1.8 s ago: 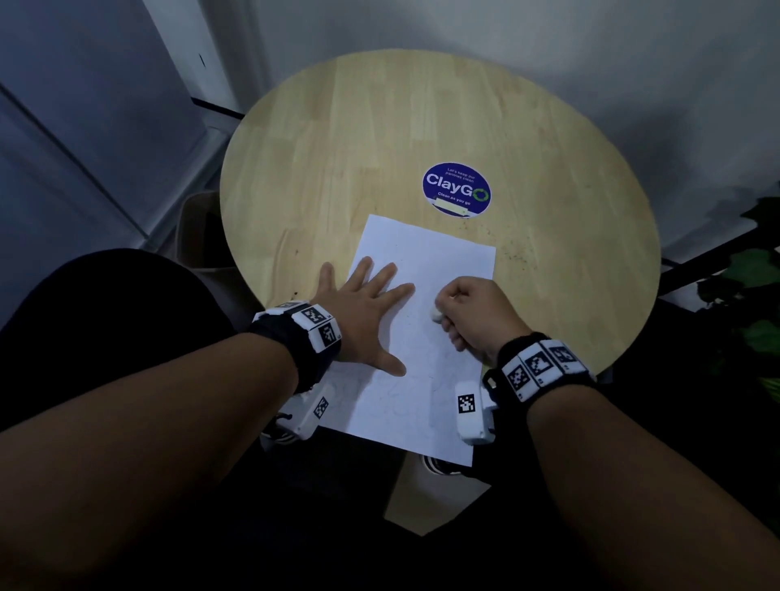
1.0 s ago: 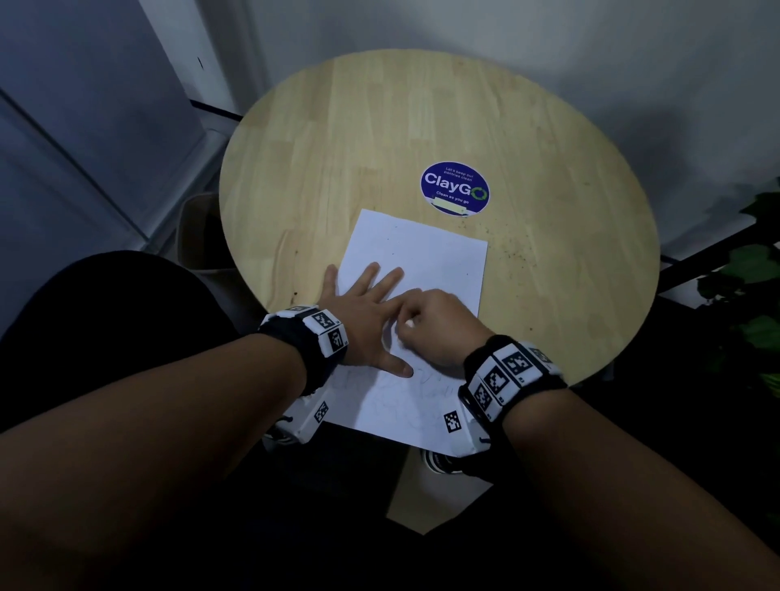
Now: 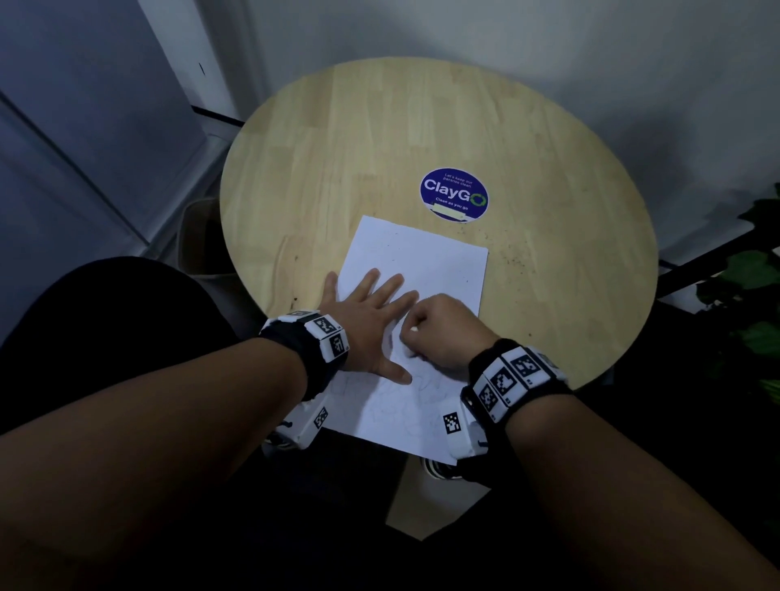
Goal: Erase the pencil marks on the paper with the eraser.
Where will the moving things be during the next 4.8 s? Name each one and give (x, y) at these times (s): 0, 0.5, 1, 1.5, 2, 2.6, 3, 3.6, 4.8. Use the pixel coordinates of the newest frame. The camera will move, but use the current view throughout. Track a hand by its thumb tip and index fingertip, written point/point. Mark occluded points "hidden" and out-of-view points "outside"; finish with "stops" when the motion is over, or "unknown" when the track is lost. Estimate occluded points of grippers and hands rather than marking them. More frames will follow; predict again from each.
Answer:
small white eraser: (413, 329) (413, 333) (426, 315) (417, 347) (416, 359) (420, 338) (416, 358) (412, 340) (417, 360)
right hand: (418, 337)/(411, 348) (417, 335)/(410, 346) (424, 317)/(417, 328) (421, 338)/(415, 346) (419, 346)/(416, 355) (419, 339)/(416, 347) (421, 344)/(417, 354) (413, 344)/(407, 351) (424, 344)/(419, 356)

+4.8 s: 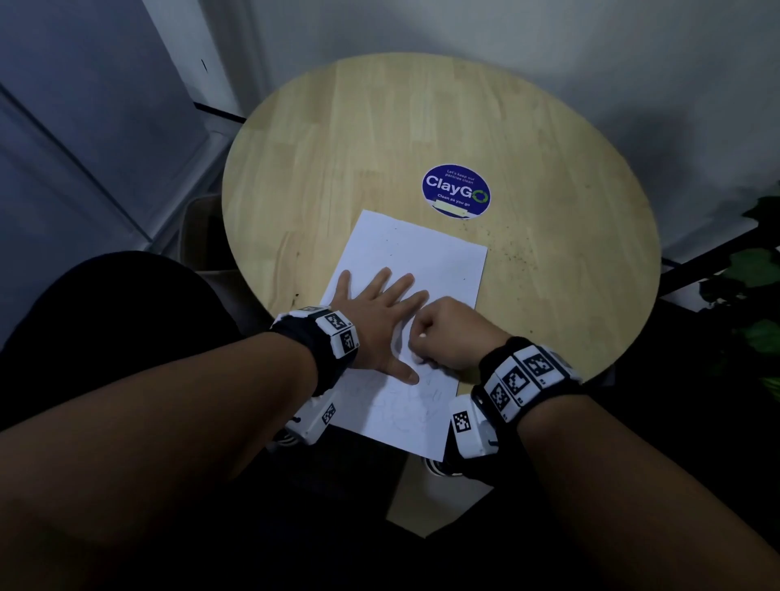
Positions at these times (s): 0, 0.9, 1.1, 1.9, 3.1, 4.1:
small white eraser: (418, 356) (429, 322) (438, 308) (422, 355) (392, 297) (381, 300)
left hand: (419, 379)/(422, 289) (419, 378)/(421, 288) (420, 376)/(423, 287) (419, 378)/(422, 289) (341, 362)/(356, 268) (343, 362)/(345, 264)
right hand: (426, 340)/(420, 351) (428, 326)/(422, 337) (434, 311)/(428, 323) (428, 344)/(423, 354) (391, 295)/(376, 309) (377, 299)/(379, 299)

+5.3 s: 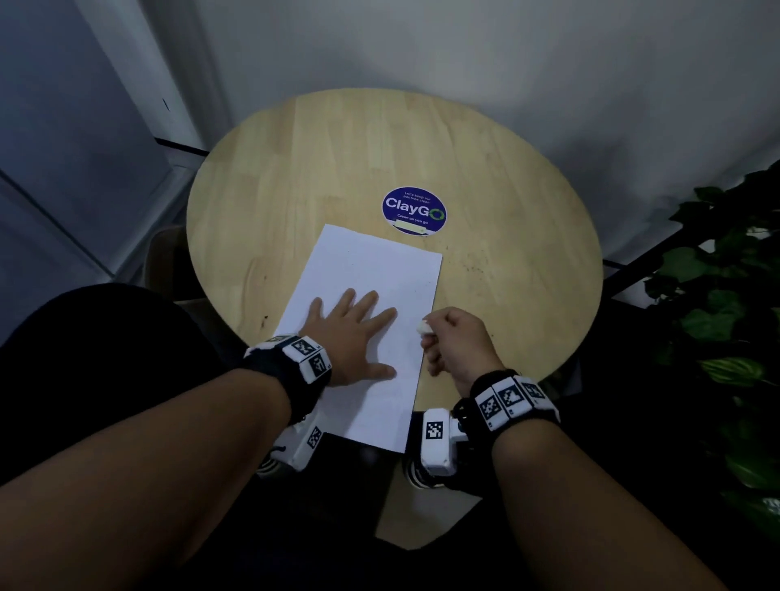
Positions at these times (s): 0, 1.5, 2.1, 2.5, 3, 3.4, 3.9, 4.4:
small white eraser: (424, 328) (387, 364) (391, 366) (399, 352) (399, 358) (412, 347) (419, 327) (410, 356)
left hand: (397, 370)/(392, 304) (394, 389)/(391, 308) (394, 389)/(390, 308) (395, 387)/(392, 307) (393, 388)/(392, 307) (404, 383)/(407, 308) (405, 389)/(412, 308) (403, 389)/(412, 309)
right hand: (430, 321)/(423, 328) (393, 349)/(387, 358) (396, 351)/(391, 361) (403, 340)/(396, 349) (400, 353)/(395, 363) (417, 334)/(413, 343) (414, 326)/(410, 339) (416, 346)/(409, 358)

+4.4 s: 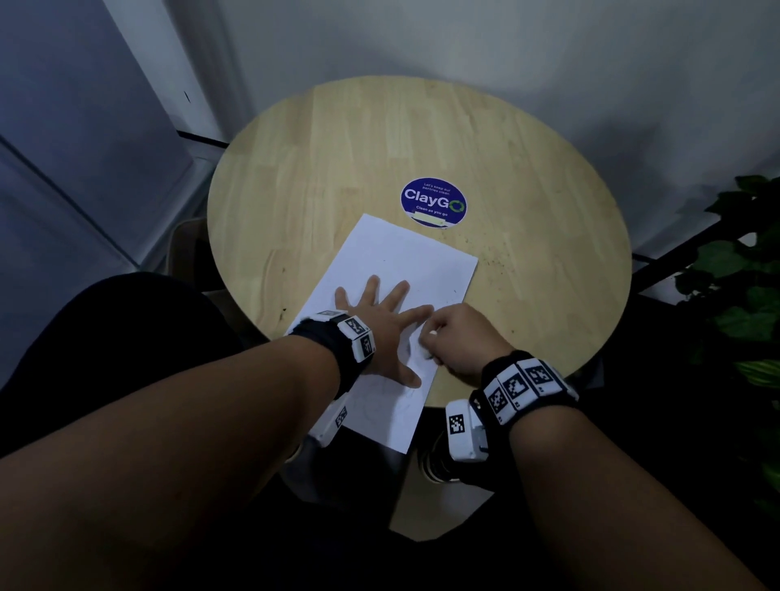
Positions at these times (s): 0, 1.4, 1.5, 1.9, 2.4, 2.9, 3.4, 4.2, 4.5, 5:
small white eraser: (428, 351) (442, 329) (430, 363) (441, 355) (422, 371) (425, 345) (423, 341) (414, 337) (412, 339) (427, 306)
left hand: (420, 384)/(430, 302) (419, 386)/(428, 303) (419, 386)/(429, 303) (419, 386)/(429, 303) (419, 389)/(429, 302) (418, 391)/(427, 301) (405, 385)/(418, 311) (406, 388)/(414, 307) (405, 387)/(414, 307) (362, 364)/(369, 282)
right hand: (434, 341)/(427, 353) (436, 327)/(432, 338) (435, 348)/(428, 357) (447, 340)/(441, 354) (425, 357)/(421, 369) (422, 348)/(416, 359) (423, 321)/(423, 333) (407, 337)/(402, 348) (407, 340)/(404, 351) (428, 303)/(422, 306)

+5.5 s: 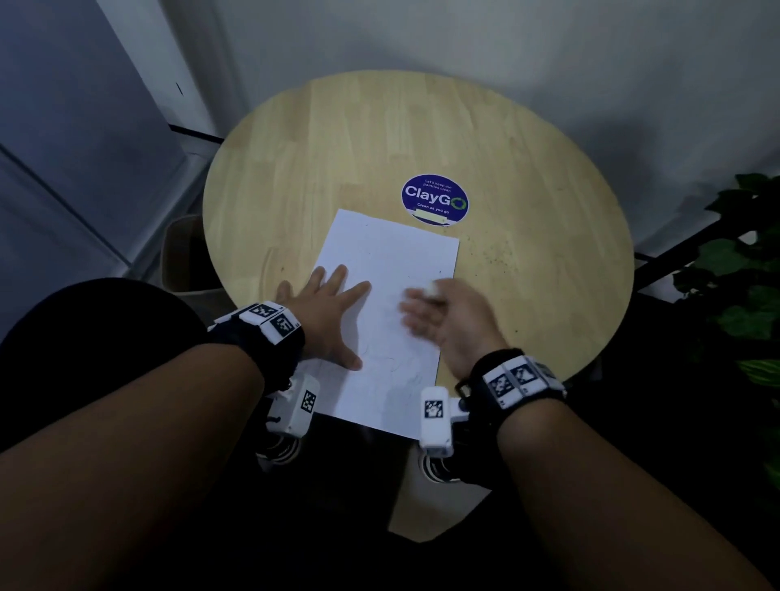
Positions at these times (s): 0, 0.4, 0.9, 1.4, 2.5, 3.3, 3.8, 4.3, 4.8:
small white eraser: (431, 291) (421, 297) (464, 292) (416, 361) (427, 347) (420, 368) (429, 338) (412, 362) (409, 361)
left hand: (359, 367)/(365, 279) (358, 370)/(361, 281) (374, 354)/(380, 280) (411, 388)/(413, 304) (411, 391)/(419, 306) (408, 393)/(416, 307) stops
right hand: (432, 298)/(426, 296) (425, 300)/(421, 298) (469, 295)/(462, 297) (418, 345)/(413, 352) (432, 335)/(425, 342) (424, 351)/(416, 360) (429, 327)/(426, 336) (416, 348)/(409, 359) (409, 344)/(405, 356)

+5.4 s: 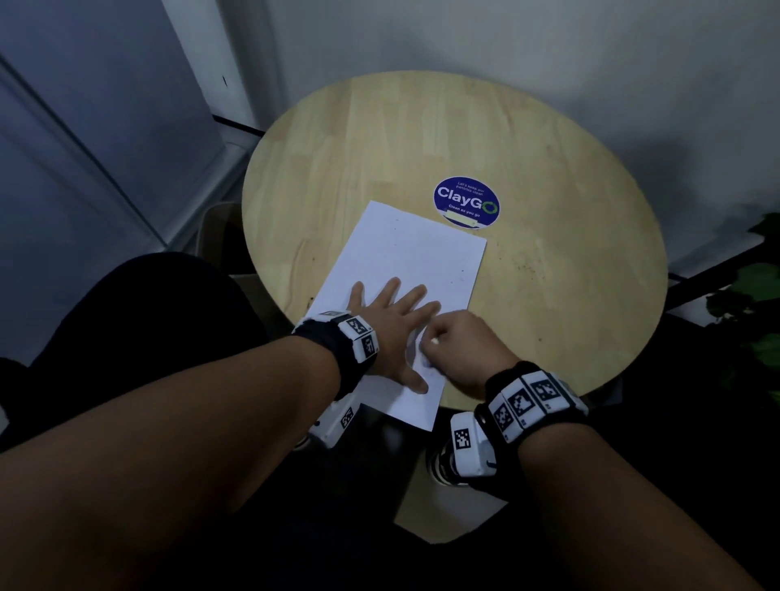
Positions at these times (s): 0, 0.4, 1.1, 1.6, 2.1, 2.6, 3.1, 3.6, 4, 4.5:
small white eraser: (428, 359) (430, 357) (438, 324) (429, 333) (425, 346) (432, 347) (429, 332) (427, 331) (415, 357) (424, 321)
left hand: (427, 389)/(433, 299) (430, 388)/(436, 298) (430, 387)/(436, 298) (431, 389)/(431, 295) (430, 389)/(429, 296) (406, 378)/(423, 303) (414, 373)/(423, 298) (412, 376)/(422, 299) (411, 378)/(420, 295) (412, 376)/(419, 293)
right hand: (433, 341)/(426, 352) (435, 342)/(428, 354) (431, 321)/(427, 332) (425, 331)/(421, 344) (423, 345)/(419, 358) (435, 324)/(434, 339) (435, 314)/(433, 324) (421, 331)/(417, 340) (420, 344)/(415, 351) (423, 310)/(420, 318)

